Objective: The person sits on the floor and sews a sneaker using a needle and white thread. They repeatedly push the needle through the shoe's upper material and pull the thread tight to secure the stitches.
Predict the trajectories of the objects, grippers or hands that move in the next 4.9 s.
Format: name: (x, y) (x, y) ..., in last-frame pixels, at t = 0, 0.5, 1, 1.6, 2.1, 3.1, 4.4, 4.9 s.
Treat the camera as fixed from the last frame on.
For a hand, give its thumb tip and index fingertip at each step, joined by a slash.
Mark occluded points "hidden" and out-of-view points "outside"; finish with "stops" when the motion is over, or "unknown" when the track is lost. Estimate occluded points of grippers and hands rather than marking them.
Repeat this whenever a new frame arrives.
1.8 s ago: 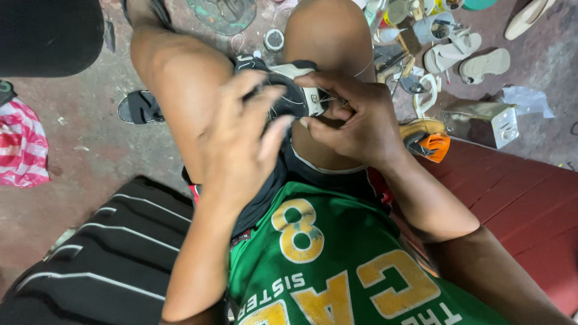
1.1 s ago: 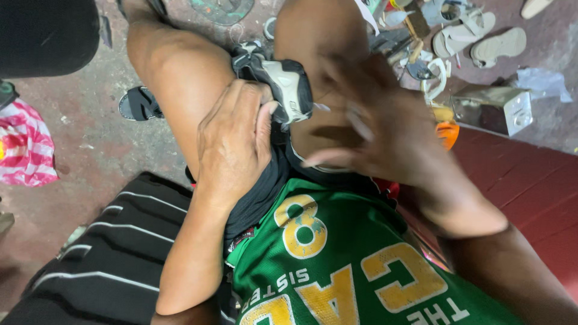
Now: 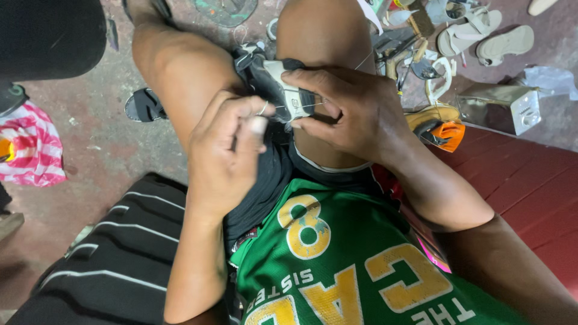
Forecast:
black and white strap sandal: (274, 86) (285, 87) (294, 87) (299, 85) (297, 84) (287, 80) (292, 94) (305, 93)
wooden-handled stitching awl: hidden (372, 97) (372, 77) (377, 99) (333, 109) hidden (355, 108) (369, 96)
white thread: (275, 107) (327, 108) (299, 117) (301, 116) (300, 115) (355, 74) hidden (306, 111)
left hand: (264, 122)/(267, 112) (301, 123)/(272, 105) (309, 127)/(282, 103) (310, 126)/(280, 107) (308, 125)/(279, 108) (307, 117)/(278, 94) (319, 122)/(292, 99) (322, 121)/(291, 106)
right hand: (296, 125)/(291, 76) (341, 100)/(353, 95) (357, 92)/(353, 107) (367, 70)/(362, 84) (359, 117)/(339, 100) (344, 119)/(329, 109) (365, 107)/(348, 97) (360, 100)/(351, 95)

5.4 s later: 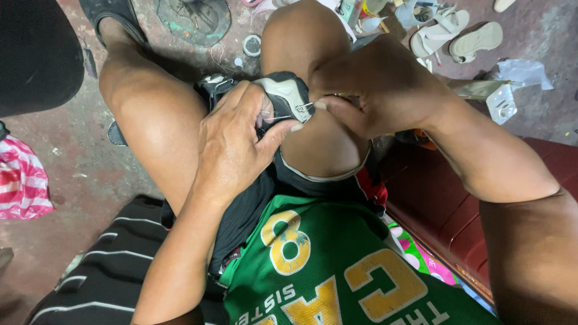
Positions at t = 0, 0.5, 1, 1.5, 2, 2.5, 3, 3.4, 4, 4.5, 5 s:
black and white strap sandal: (271, 93) (267, 96) (233, 116) (220, 118) (220, 130) stops
wooden-handled stitching awl: (332, 97) (321, 101) (323, 97) (305, 111) (299, 129) (295, 134) (274, 137) (281, 130) (319, 132) (290, 143) (299, 149)
white thread: (278, 117) (276, 121) (219, 135) (126, 115) (239, 155) (247, 151) (256, 144) (259, 140) (268, 147) (272, 133) (247, 159)
left hand: (297, 123)/(270, 103) (297, 124)/(268, 102) (155, 144)/(151, 150) (213, 149)/(197, 132) (216, 170)/(209, 168) (232, 146)/(239, 139) (248, 145)/(245, 144) (249, 144)/(247, 141) (263, 166)/(236, 146) (249, 153)/(243, 157) (249, 173)/(230, 127)
right hand: (326, 105)/(318, 97) (318, 108)/(319, 101) (314, 104)/(318, 98) (293, 118)/(300, 116) (284, 133)/(290, 130) (284, 141)/(287, 133) (290, 140)/(284, 135) (281, 141)/(309, 126) (306, 145)/(335, 128) (276, 164)/(285, 139) (281, 167)/(281, 159)

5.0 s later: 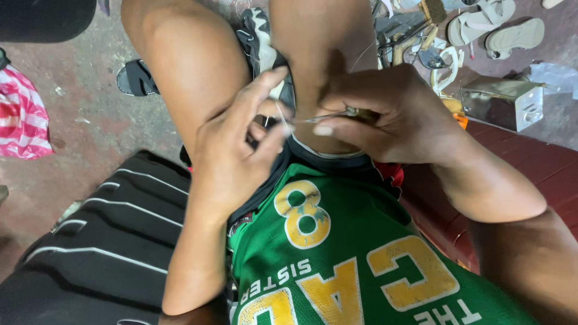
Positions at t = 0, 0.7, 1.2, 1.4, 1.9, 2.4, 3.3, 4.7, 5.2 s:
black and white strap sandal: (266, 60) (266, 60) (270, 61) (267, 70) (315, 70) (297, 70) (285, 79) (291, 76) (292, 78)
white thread: (285, 117) (297, 89) (273, 114) (275, 109) (373, 89) (365, 90) (270, 94) (281, 85) (295, 98)
left hand: (282, 134)/(273, 78) (303, 137)/(231, 49) (300, 128)/(257, 60) (306, 127)/(260, 60) (328, 121)/(316, 67) (302, 101)/(294, 95) (217, 84)/(191, 124) (243, 84)/(244, 73) (283, 104)/(278, 97)
right hand: (322, 131)/(323, 122) (405, 65)/(394, 48) (293, 121)/(269, 70) (290, 110)/(270, 59) (321, 112)/(343, 42) (320, 124)/(325, 60) (319, 122)/(324, 58) (306, 115)/(309, 60) (309, 119)/(314, 62)

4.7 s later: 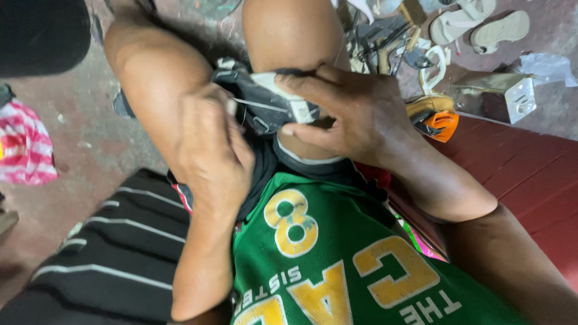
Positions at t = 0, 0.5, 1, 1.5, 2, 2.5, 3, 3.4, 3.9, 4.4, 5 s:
black and white strap sandal: (265, 97) (267, 98) (268, 96) (269, 97) (274, 93) (285, 103) (275, 96) (273, 100) (269, 94) (272, 87) (257, 77)
wooden-handled stitching awl: hidden hidden hidden (329, 103) (357, 102) (299, 56) (310, 58) (341, 25) hidden hidden (344, 95)
white thread: (260, 105) (274, 116) (233, 97) (286, 118) (318, 112) (291, 117) (286, 120) (280, 123) (282, 127) (344, 88) (352, 66)
left hand: (223, 106)/(224, 97) (261, 123)/(257, 116) (295, 122)/(252, 139) (293, 125)/(268, 119) (299, 128)/(265, 126) (319, 137)/(286, 118) (317, 129)/(280, 123) (312, 129)/(284, 112) (314, 133)/(274, 123) (323, 130)/(283, 121) (311, 125)/(293, 100)
right hand: (287, 130)/(284, 80) (291, 133)/(290, 80) (297, 131)/(292, 78) (296, 132)/(291, 79) (327, 114)/(334, 100) (281, 70)/(308, 79) (293, 63)/(319, 79) (324, 41)/(335, 77) (336, 113)/(321, 103) (417, 30)/(415, 39) (308, 124)/(315, 58)

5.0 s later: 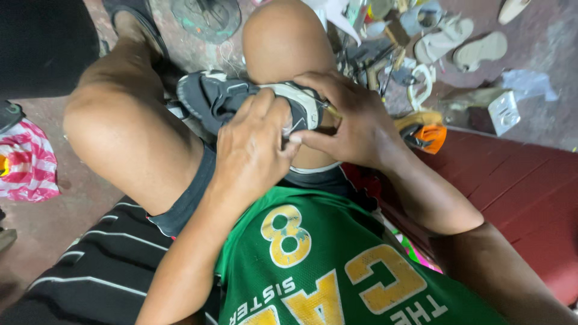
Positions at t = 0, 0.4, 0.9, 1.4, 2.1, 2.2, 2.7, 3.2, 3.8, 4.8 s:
black and white strap sandal: (248, 97) (260, 124) (159, 137) (155, 90) (276, 98) (277, 97) (274, 96) (271, 104) (269, 105) (265, 103)
wooden-handled stitching awl: (331, 110) (321, 82) (305, 100) (321, 107) (339, 109) (338, 108) (330, 113) (321, 119) hidden (327, 117)
white thread: (328, 91) (327, 77) stops
left hand: (301, 138)/(283, 116) (270, 181)/(208, 160) (214, 205)/(186, 151) (277, 121)/(248, 97) (276, 126)/(269, 93) (292, 115)/(288, 77) (283, 108)/(274, 79) (287, 121)/(281, 97) (289, 124)/(281, 99) (295, 120)/(286, 94)
right hand: (299, 138)/(302, 78) (317, 115)/(298, 85) (296, 139)/(278, 74) (329, 71)/(292, 56) (306, 133)/(317, 75) (303, 132)/(313, 74) (362, 123)/(342, 110) (356, 127)/(329, 111) (359, 139)/(325, 113) (357, 115)/(333, 114)

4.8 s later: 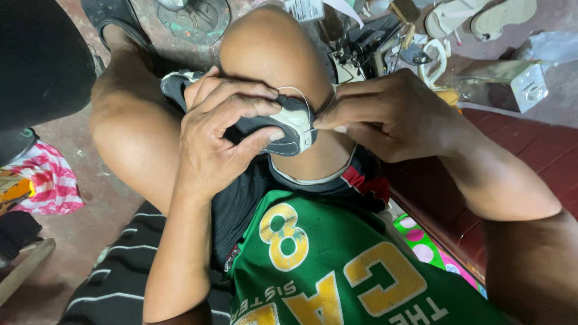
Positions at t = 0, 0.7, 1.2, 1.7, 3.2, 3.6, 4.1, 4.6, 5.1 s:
black and white strap sandal: (253, 122) (256, 121) (254, 122) (247, 132) (218, 127) stops
wooden-handled stitching awl: (316, 128) (321, 130) (336, 127) (337, 124) (295, 147) (290, 145) (338, 128) (321, 153) (299, 158)
white thread: (300, 94) (300, 94) (300, 94) (300, 94) (281, 115) (282, 112) (292, 123) (280, 151) (243, 186)
left hand: (284, 135)/(271, 112) (288, 132)/(273, 111) (287, 134)/(273, 111) (266, 136)/(254, 122) (263, 158)/(259, 153) (271, 154)/(258, 151) (258, 159)/(245, 157) (281, 183)/(259, 173) (240, 184)/(230, 180)
right hand: (348, 123)/(322, 125) (345, 125)/(326, 125) (332, 128)/(330, 129) (315, 133)/(325, 128) (299, 149)/(306, 143) (297, 149)/(306, 139) (309, 146)/(357, 126) (299, 173)/(340, 149) (277, 185)/(279, 145)

